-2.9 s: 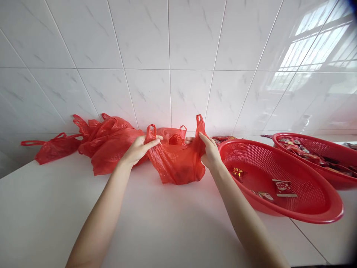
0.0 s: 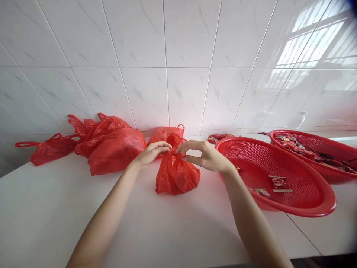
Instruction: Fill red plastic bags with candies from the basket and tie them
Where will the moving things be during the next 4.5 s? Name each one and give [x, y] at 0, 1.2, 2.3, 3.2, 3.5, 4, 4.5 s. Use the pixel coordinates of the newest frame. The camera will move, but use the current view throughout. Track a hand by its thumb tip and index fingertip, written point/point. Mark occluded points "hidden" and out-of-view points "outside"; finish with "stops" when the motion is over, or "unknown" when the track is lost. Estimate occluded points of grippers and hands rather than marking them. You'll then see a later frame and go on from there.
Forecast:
left hand: [170, 148]/[174, 150] [180, 165]/[180, 158] [176, 147]/[166, 157] stops
right hand: [184, 157]/[179, 158] [181, 151]/[181, 153] [169, 174]/[179, 171] [170, 173]/[180, 170] [168, 180]/[180, 169] [168, 173]/[175, 171] [168, 178]/[178, 170]

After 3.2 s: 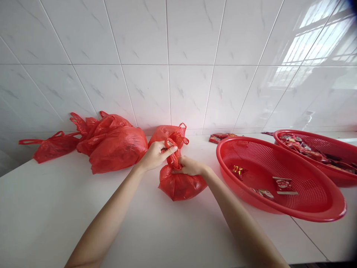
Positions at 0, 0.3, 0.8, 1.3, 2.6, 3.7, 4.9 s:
red plastic bag: [181, 182] [181, 181] [177, 179] [178, 181] [176, 172] [173, 171] [182, 177]
left hand: [177, 147]/[168, 156] [178, 147]/[172, 157] [177, 148]/[171, 156] [176, 147]/[170, 156] [169, 161]/[162, 167] [172, 148]/[171, 129] [182, 155]/[178, 165]
right hand: [171, 173]/[181, 170] [170, 180]/[182, 169] [169, 173]/[176, 171] [169, 178]/[180, 169] [180, 163]/[182, 162] [175, 152]/[178, 157] [175, 152]/[175, 150]

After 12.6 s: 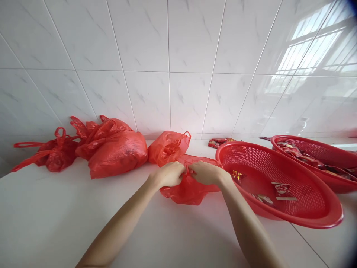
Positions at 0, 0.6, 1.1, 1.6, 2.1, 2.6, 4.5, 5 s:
red plastic bag: [189, 185] [183, 179] [178, 185] [178, 187] [180, 186] [181, 189] [193, 181] [193, 181]
left hand: [178, 179]/[179, 184] [156, 188]/[160, 185] [155, 188]/[160, 188] [150, 195]/[151, 195] [168, 198]/[169, 195] [178, 193]/[180, 188] unknown
right hand: [197, 174]/[198, 180] [198, 187]/[202, 181] [191, 182]/[191, 190] [203, 196]/[200, 182] [203, 187]/[200, 180] [193, 190]/[193, 190] unknown

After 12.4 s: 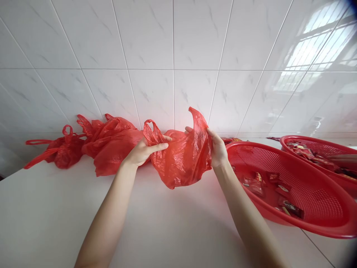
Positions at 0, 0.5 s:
left hand: [168, 144]/[171, 140] [165, 132]/[166, 140]
right hand: [206, 128]/[189, 135] [197, 134]/[198, 139]

